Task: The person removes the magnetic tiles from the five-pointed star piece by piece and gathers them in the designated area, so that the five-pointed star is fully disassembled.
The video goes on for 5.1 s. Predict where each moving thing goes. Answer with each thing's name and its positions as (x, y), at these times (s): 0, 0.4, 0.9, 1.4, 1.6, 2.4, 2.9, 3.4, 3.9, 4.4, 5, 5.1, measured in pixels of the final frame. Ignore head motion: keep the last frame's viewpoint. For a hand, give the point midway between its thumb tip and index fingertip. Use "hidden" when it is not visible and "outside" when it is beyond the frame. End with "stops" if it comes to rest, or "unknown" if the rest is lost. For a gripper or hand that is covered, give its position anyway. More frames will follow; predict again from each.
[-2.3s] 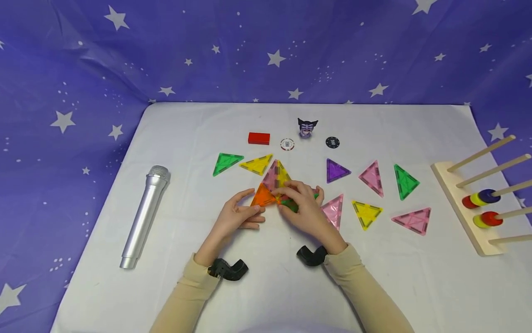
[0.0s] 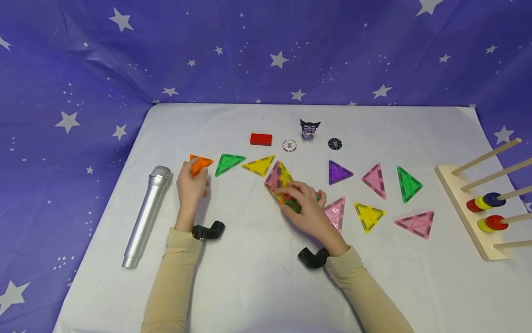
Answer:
pink triangular magnetic tile: (274, 179) (274, 179) (273, 179) (270, 183) (267, 187) (264, 190) (263, 189) (262, 190) (260, 190) (257, 190) (243, 191) (242, 190)
yellow triangular magnetic tile: (285, 176) (285, 176) (285, 176) (282, 182) (281, 183) (278, 189) (276, 189) (276, 187) (274, 186) (271, 189) (271, 194) (271, 194)
left hand: (199, 162) (257, 170) (273, 179) (273, 183) (271, 187) (263, 191) (258, 189) (258, 193) (257, 192) (254, 190) (241, 190) (239, 189)

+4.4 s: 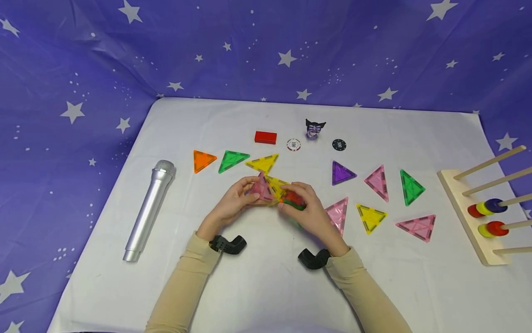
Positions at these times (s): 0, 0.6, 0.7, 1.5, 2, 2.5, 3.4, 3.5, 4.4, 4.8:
pink triangular magnetic tile: (262, 188) (248, 189) (247, 188) (244, 188) stops
yellow triangular magnetic tile: (276, 188) (275, 192) (275, 192) (275, 192) (278, 195) (278, 192) (280, 186) (281, 186) (222, 181) (211, 190)
left hand: (259, 188) (245, 188) (243, 187) (248, 187) (278, 189) (278, 188) (276, 186) (277, 186) (219, 184) (208, 194)

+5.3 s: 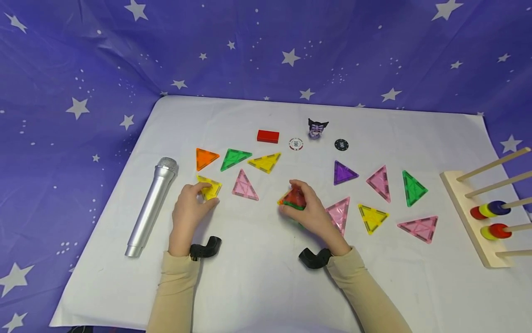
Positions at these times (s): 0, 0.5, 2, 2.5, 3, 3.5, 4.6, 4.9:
green triangular magnetic tile: (295, 205) (295, 205) (295, 206) (294, 206) (294, 207) (300, 209) (298, 218) (307, 206)
left hand: (212, 193) (267, 203) (284, 205) (283, 206) (284, 206) (282, 206) stops
right hand: (284, 194) (284, 194) (284, 194) (283, 195) (283, 195) (290, 190) (297, 199) (315, 191)

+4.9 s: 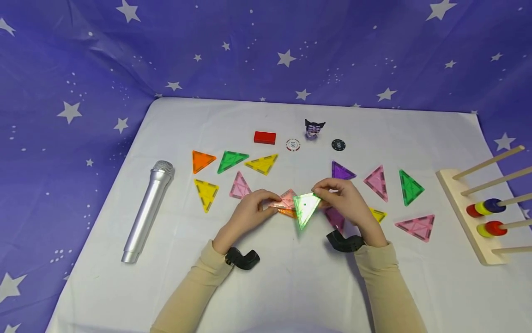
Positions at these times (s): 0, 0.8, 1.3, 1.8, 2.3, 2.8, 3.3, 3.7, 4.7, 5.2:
green triangular magnetic tile: (305, 207) (301, 170) (294, 171) stops
pink triangular magnetic tile: (288, 201) (290, 205) (290, 212) (286, 213) (285, 213) (288, 213) (292, 193) (283, 192) stops
orange triangular magnetic tile: (287, 211) (288, 213) (285, 219) (284, 220) (285, 219) (285, 219) (285, 225) (284, 227) stops
left hand: (278, 205) (277, 207) (275, 212) (275, 211) (276, 214) (276, 216) (277, 223) (276, 226) (271, 228) (272, 228)
right hand: (313, 192) (309, 170) (306, 172) (291, 214) (293, 214) (297, 217) (301, 202) (289, 197) (287, 219) (285, 236)

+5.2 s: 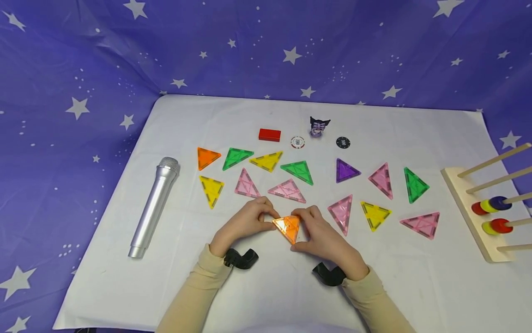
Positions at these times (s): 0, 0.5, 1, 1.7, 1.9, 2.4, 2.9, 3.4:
orange triangular magnetic tile: (288, 228) (288, 227) (289, 227) (290, 222) (295, 211) (297, 212) (301, 212) (351, 230)
left hand: (277, 224) (277, 226) (277, 226) (278, 221) (281, 223) (281, 236) (283, 247) (282, 245)
right hand: (290, 233) (290, 234) (291, 233) (292, 226) (296, 218) (299, 218) (303, 220) (354, 237)

